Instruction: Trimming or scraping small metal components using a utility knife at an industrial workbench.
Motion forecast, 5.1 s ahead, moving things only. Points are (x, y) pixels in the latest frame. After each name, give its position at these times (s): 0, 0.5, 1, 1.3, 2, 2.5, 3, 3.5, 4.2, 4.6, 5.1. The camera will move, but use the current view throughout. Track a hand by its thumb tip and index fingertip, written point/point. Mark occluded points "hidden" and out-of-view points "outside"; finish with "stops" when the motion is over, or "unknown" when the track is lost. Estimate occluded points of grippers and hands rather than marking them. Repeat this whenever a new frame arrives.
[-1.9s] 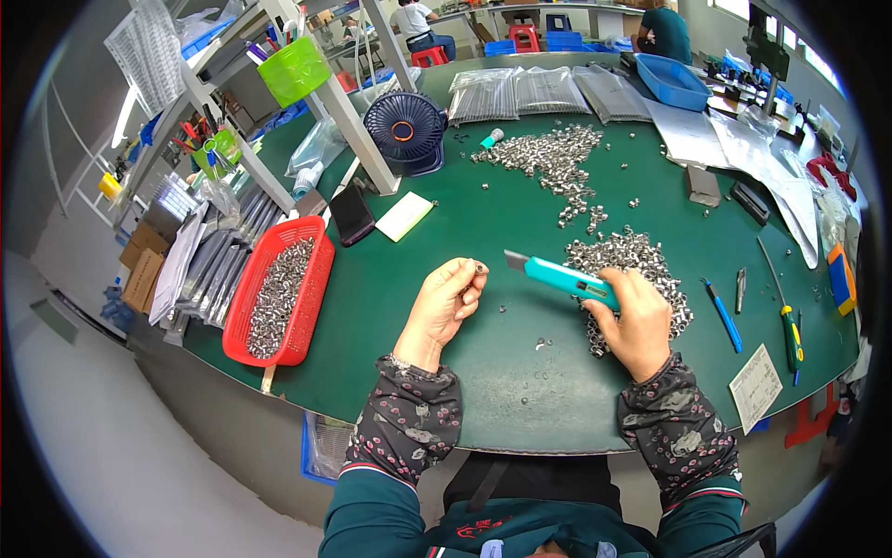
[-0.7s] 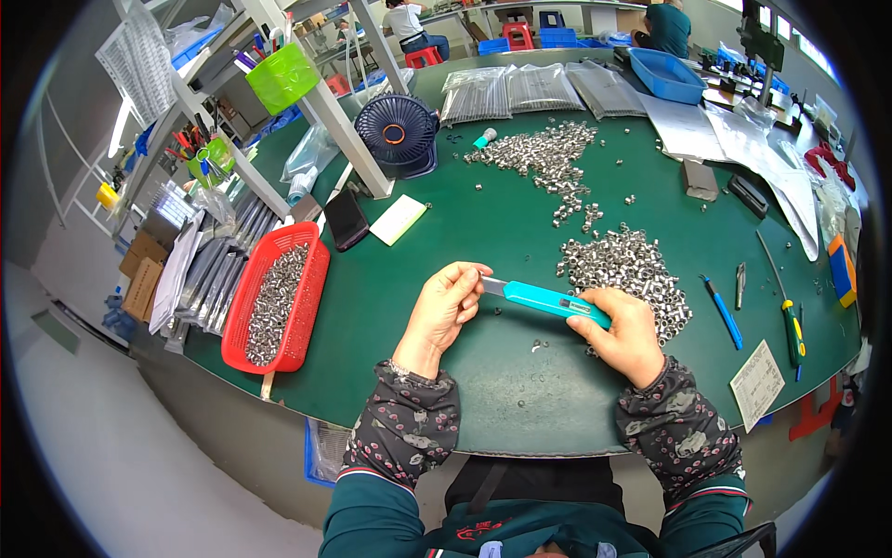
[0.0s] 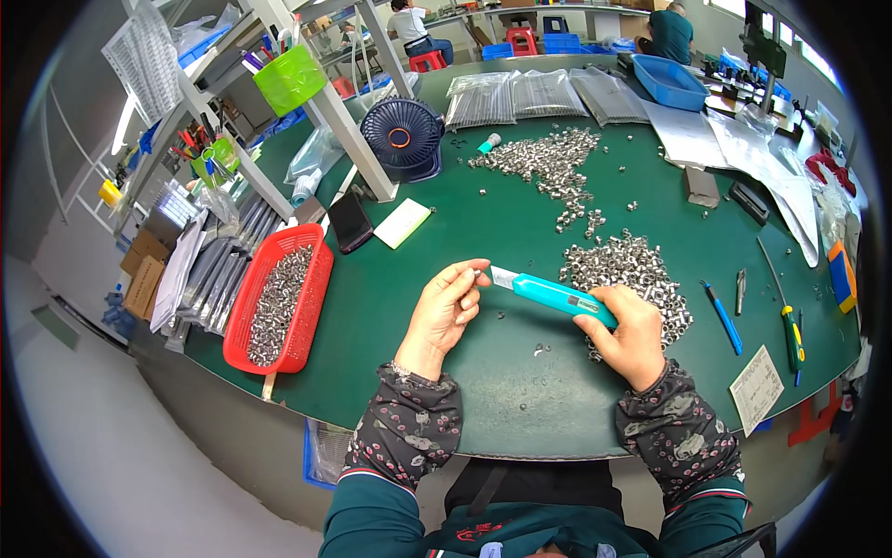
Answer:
teal utility knife: (555, 296) (551, 304) (552, 306) (548, 304) (589, 253) (585, 255) (567, 280) (554, 302) stops
left hand: (468, 269)/(483, 265) (470, 272)/(481, 268) (478, 275)/(489, 275) (478, 278)/(488, 280) (505, 272)/(506, 275) (552, 283)/(547, 275) (478, 273)/(485, 272) (475, 272)/(484, 269) (479, 272)/(489, 279) (476, 270)/(487, 283) (473, 266)/(484, 290)
right hand: (581, 319)/(594, 302) (576, 325)/(587, 306) (577, 327)/(585, 307) (579, 326)/(593, 303) (610, 288)/(627, 264) (605, 289)/(622, 265) (590, 306)/(602, 284) (578, 324)/(583, 310) (581, 321)/(593, 300) stops

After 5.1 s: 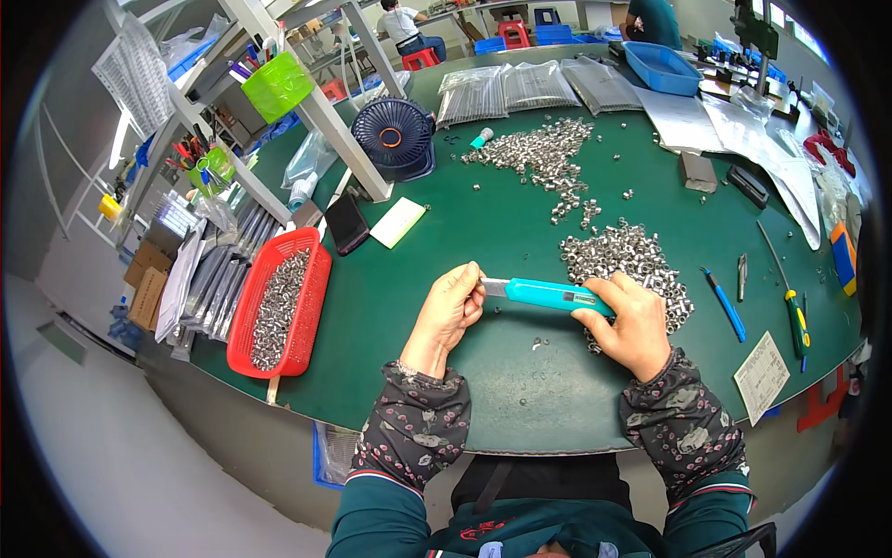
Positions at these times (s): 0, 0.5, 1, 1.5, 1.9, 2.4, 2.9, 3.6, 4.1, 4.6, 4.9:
teal utility knife: (549, 296) (560, 273) (554, 287) (554, 288) (549, 296) (563, 273) (560, 280) (549, 297) (602, 221) (602, 232) (600, 234)
single small metal component: (477, 186) (477, 186) (477, 186) (477, 186) (477, 186) (477, 186) (477, 186) (477, 186) (477, 186) (477, 186) (477, 206)
left hand: (468, 263)/(480, 286) (466, 260)/(479, 282) (471, 266)/(481, 260) (468, 264)/(481, 261) (471, 265)/(482, 266) (462, 259)/(477, 283) (461, 262)/(482, 268) (471, 267)/(486, 276) (505, 242)/(512, 247) (464, 191)/(457, 180) (465, 192)/(466, 199)
right hand: (581, 314)/(592, 289) (588, 299)/(602, 278) (582, 310)/(593, 291) (580, 313)/(590, 293) (576, 320)/(584, 300) (590, 300)/(601, 279) (586, 305)/(598, 284) (577, 318)/(588, 294) (617, 261)/(625, 248) (618, 273)/(626, 262) (615, 276)/(623, 264)

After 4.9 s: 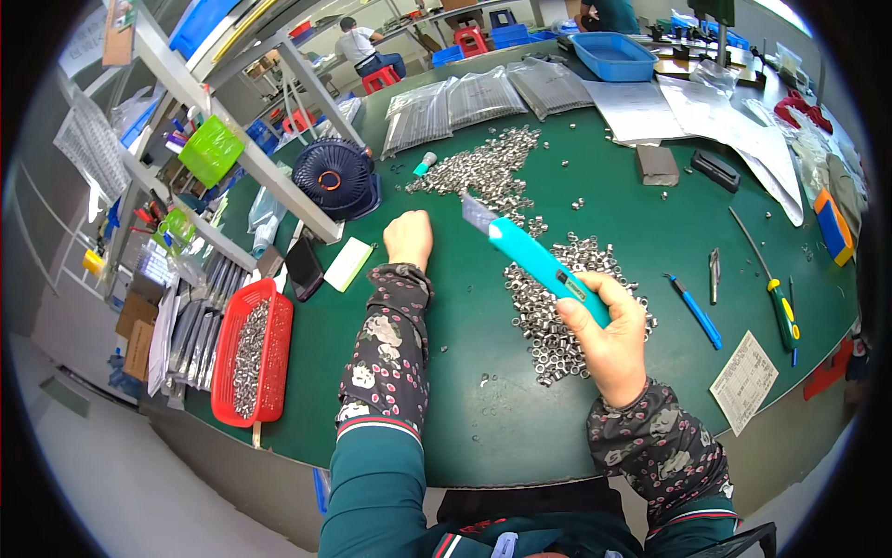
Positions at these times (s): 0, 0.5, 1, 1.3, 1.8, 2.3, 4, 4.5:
teal utility knife: (537, 261) (507, 291) (496, 325) (496, 331) stops
single small metal component: (418, 242) (413, 300) (412, 313) (418, 314) (423, 322) (423, 326) hidden hidden
left hand: (416, 222)/(418, 228) (405, 297)/(421, 293) (408, 310)/(418, 302) (415, 312)/(426, 300) (419, 316)/(431, 309) (417, 313)/(431, 317) (415, 312)/(421, 310) (418, 318)/(425, 313)
right hand: (556, 305)/(568, 289) (536, 320)/(548, 300) (526, 347)/(535, 324) (525, 350)/(534, 329) (523, 354)/(532, 334) (523, 354)/(533, 332) (524, 349)/(533, 331) (524, 346)/(535, 330)

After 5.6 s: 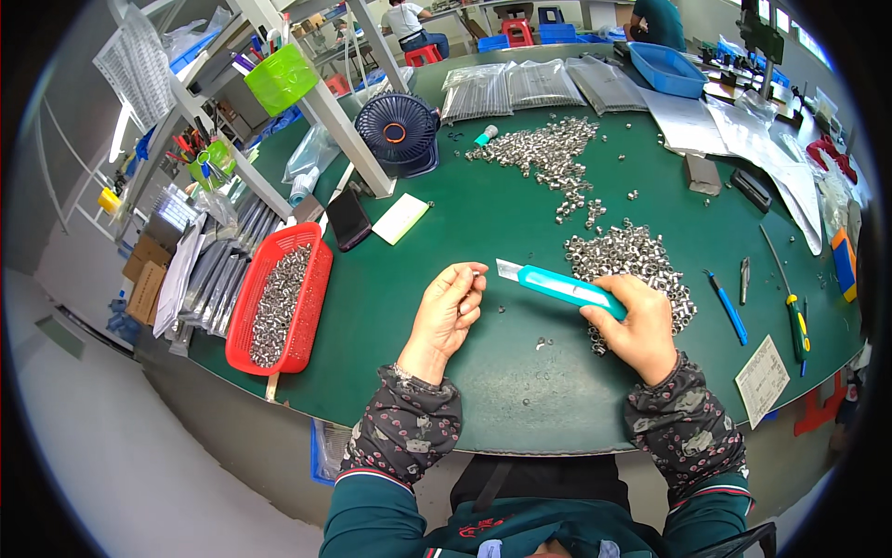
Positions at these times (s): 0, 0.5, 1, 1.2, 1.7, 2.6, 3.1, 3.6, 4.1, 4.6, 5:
teal utility knife: (562, 286) (550, 303) (568, 275) (555, 291) (554, 298) (583, 252) (585, 254) (582, 260) (559, 278) (553, 296) (552, 302)
handful of small metal components: (475, 275) (480, 280) (474, 284) (476, 278) (480, 277) (462, 288) (465, 286) (469, 284) (473, 282) (478, 277) (484, 282)
left hand: (468, 270)/(481, 271) (471, 273)/(483, 275) (466, 270)/(482, 278) (467, 270)/(482, 269) (474, 274)/(479, 267) (449, 263)/(465, 275) (419, 214)/(416, 199) (426, 215)/(422, 217) (467, 265)/(478, 264) (468, 271)/(479, 271) (475, 271)/(485, 275)
right hand: (589, 309)/(601, 288) (575, 325)/(580, 310) (591, 307)/(604, 285) (583, 315)/(593, 294) (579, 321)/(587, 300) (605, 288)/(616, 266) (607, 291)/(621, 271) (604, 295)/(616, 274) (585, 304)/(595, 284) (580, 318)/(587, 300) (578, 322)/(583, 307)

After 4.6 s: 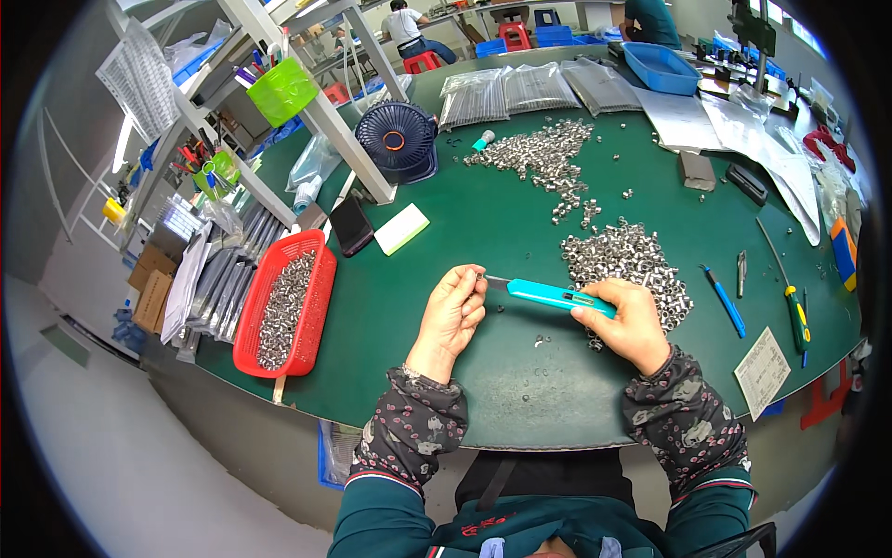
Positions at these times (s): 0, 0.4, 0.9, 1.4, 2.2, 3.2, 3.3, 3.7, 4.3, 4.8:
teal utility knife: (551, 294) (551, 300) (548, 299) (548, 299) (558, 285) (548, 294) (561, 277) (552, 295) (550, 300) (558, 287)
right hand: (577, 315)/(585, 297) (576, 320)/(581, 305) (576, 317)/(586, 296) (578, 316)/(590, 294) (586, 309)/(595, 289) (575, 317)/(587, 296) (587, 303)/(599, 283) (578, 316)/(587, 295) (575, 323)/(583, 306) (587, 311)/(593, 285)

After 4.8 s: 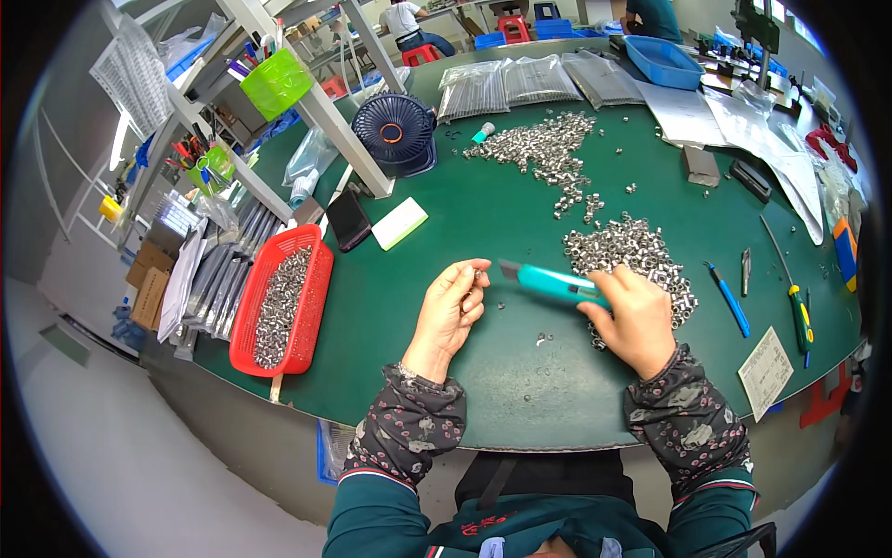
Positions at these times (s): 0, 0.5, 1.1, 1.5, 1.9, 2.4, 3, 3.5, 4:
teal utility knife: (560, 283) (559, 286) (557, 289) (563, 280) (586, 234) (578, 239) (558, 279) (557, 287) (561, 277)
handful of small metal components: (477, 273) (478, 273) (471, 279) (466, 290) (471, 282) (477, 272) (484, 261) (490, 265) (481, 276)
left hand: (468, 267)/(483, 268) (469, 269)/(480, 267) (464, 267)/(479, 266) (458, 266)/(471, 272) (543, 291)/(542, 297) (556, 283)/(549, 271) (473, 260)/(485, 253) (483, 261)/(491, 257) (476, 256)/(489, 260)
right hand: (590, 308)/(597, 281) (584, 309)/(594, 288) (582, 313)/(591, 290) (588, 306)/(598, 284) (604, 272)/(612, 256) (599, 273)/(607, 255) (584, 303)/(591, 288) (580, 313)/(586, 303) (586, 301)/(598, 283)

